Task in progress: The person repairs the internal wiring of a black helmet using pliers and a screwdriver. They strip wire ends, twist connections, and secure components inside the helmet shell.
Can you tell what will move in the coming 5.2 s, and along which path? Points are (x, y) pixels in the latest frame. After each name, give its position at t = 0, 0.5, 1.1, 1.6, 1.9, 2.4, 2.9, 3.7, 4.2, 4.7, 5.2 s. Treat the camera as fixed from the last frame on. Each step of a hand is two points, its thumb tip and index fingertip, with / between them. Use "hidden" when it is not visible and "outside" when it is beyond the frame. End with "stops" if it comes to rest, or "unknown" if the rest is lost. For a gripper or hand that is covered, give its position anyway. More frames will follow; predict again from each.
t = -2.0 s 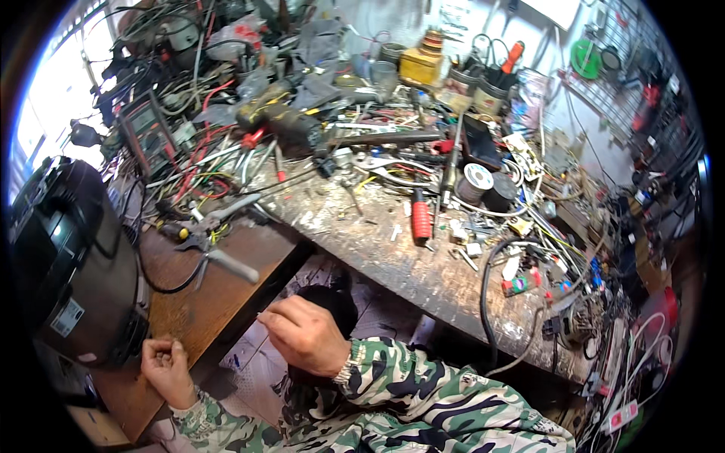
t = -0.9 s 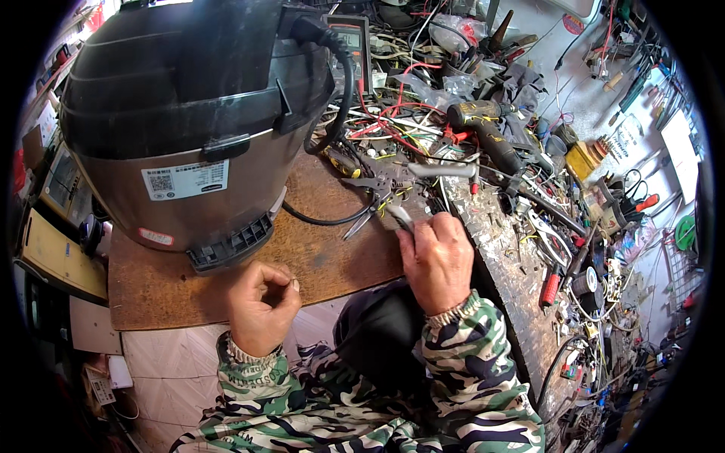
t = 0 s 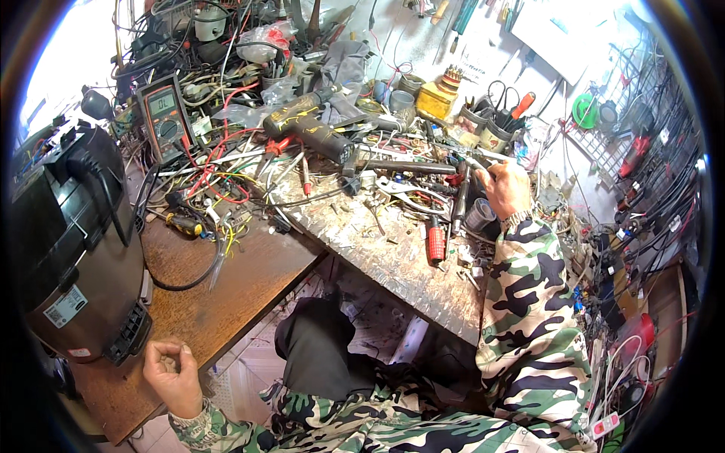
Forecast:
left hand: (184, 350)/(175, 350) (186, 350)/(179, 350) (207, 351)/(194, 352) (202, 354)/(191, 355) (202, 355)/(189, 355) (202, 352)/(190, 354) (198, 349)/(186, 350) (191, 339)/(180, 341) (183, 351)/(173, 351) (172, 356)/(163, 356) (166, 358)/(155, 358)
right hand: (477, 173)/(489, 178) (482, 172)/(485, 169) (333, 253)/(330, 240) (239, 259)/(245, 253) (248, 222)/(245, 217) (253, 208)/(245, 202) (244, 255)/(232, 249) (240, 271)/(237, 264) (241, 273)/(237, 266) (236, 275)/(232, 268) (231, 277)/(233, 270)

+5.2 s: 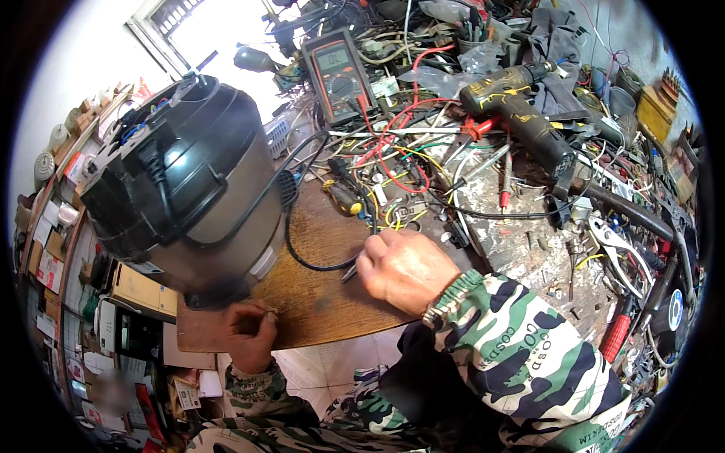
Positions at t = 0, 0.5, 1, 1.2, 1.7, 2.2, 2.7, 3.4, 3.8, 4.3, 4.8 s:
left hand: (270, 316)/(257, 313) (271, 311)/(260, 311) (275, 289)/(266, 291) (265, 285)/(259, 286) (350, 360)/(337, 356) (370, 380)/(362, 375) (378, 389)/(379, 382) (396, 399)/(401, 393) (385, 420)/(388, 414) (370, 403)/(379, 401) (319, 385)/(334, 387)
right hand: (372, 271)/(377, 264) (368, 263)/(369, 252) (289, 324)/(300, 315) (325, 364)/(333, 357) (370, 391)/(376, 378) (382, 401)/(382, 388) (393, 402)/(389, 393) (406, 406)/(405, 402) (392, 425)/(392, 421) (375, 408)/(377, 400) (300, 377)/(299, 374)

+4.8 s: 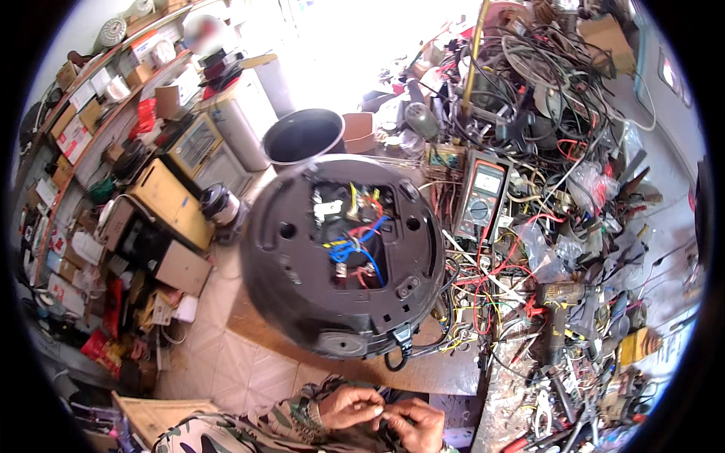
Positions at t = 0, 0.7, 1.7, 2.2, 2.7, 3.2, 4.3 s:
left hand: (376, 412)/(382, 414) (256, 332)/(255, 327) (286, 305)/(281, 301) (285, 258)/(283, 259) (309, 220)/(311, 226) (301, 230)/(305, 232) (319, 225)/(318, 223)
right hand: (386, 415)/(385, 413) (358, 248)/(361, 234) (350, 229)/(344, 219) (346, 228)/(342, 214) (344, 234)/(338, 208) (346, 234)/(341, 212) (353, 248)/(364, 236)

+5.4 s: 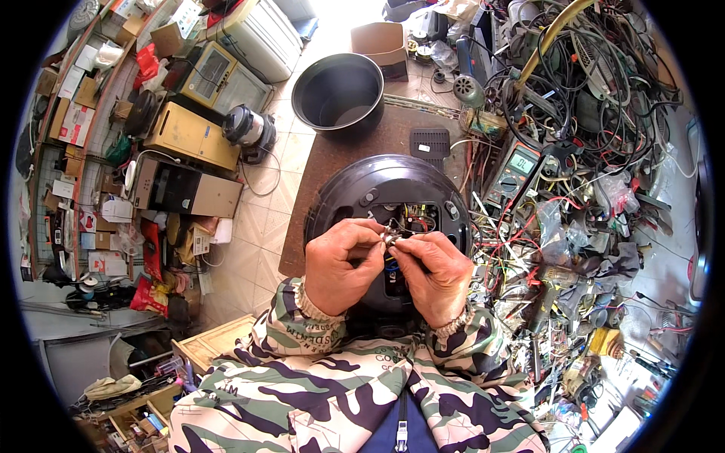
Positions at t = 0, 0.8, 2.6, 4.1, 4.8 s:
small metal switch component with wire: (389, 238) (388, 246) (391, 256) (391, 262) (393, 263)

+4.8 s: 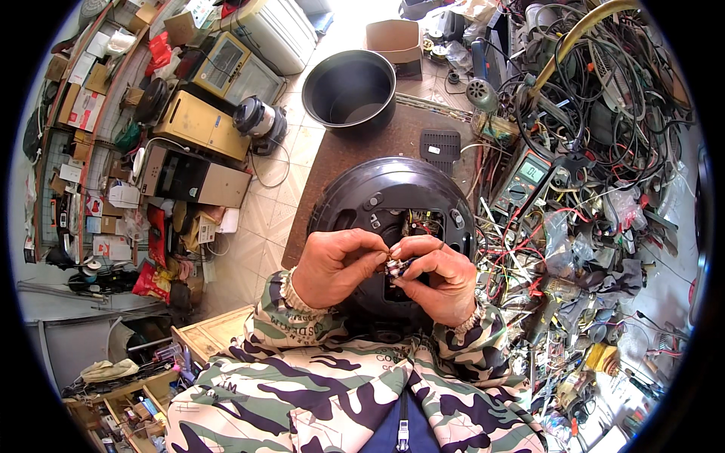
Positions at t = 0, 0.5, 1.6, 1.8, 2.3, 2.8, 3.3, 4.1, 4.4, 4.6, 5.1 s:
left hand: (380, 256)/(383, 251) (381, 258)/(385, 252) (386, 274)/(389, 253) (388, 271)/(388, 254) (387, 276)/(388, 260) (385, 276)/(385, 261) (366, 253)/(365, 232) (386, 278)/(385, 248) (387, 277)/(382, 249) (385, 272)/(381, 251) (379, 269)/(380, 253)
right hand: (395, 283)/(405, 278) (397, 282)/(405, 275) (395, 282)/(403, 274) (396, 281)/(405, 274) (395, 284)/(406, 278) (393, 287)/(406, 276) (393, 268)/(410, 262) (389, 271)/(407, 262) (389, 275)/(405, 266) (388, 275)/(402, 265) (385, 277)/(398, 267)

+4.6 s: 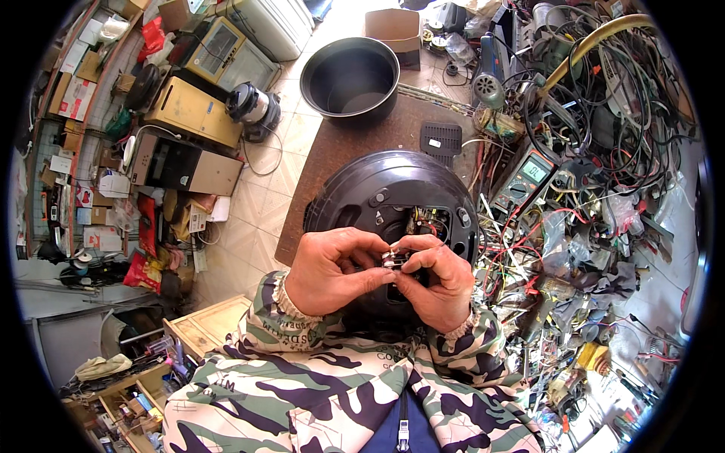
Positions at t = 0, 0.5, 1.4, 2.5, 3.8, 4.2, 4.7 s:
small metal switch component with wire: (394, 259) (394, 262) (396, 255) (391, 225) (394, 233) (391, 244) (390, 256)
left hand: (389, 274)/(385, 250) (382, 270)/(384, 253) (382, 264)/(383, 244) (360, 243)/(356, 212) (357, 240)/(362, 201) (371, 252)/(350, 174) (362, 255)/(373, 181)
right hand: (391, 276)/(406, 267) (388, 277)/(402, 268) (391, 273)/(410, 268) (395, 238)/(396, 238) (392, 247)/(408, 249) (392, 254)/(404, 254) (388, 266)/(402, 272)

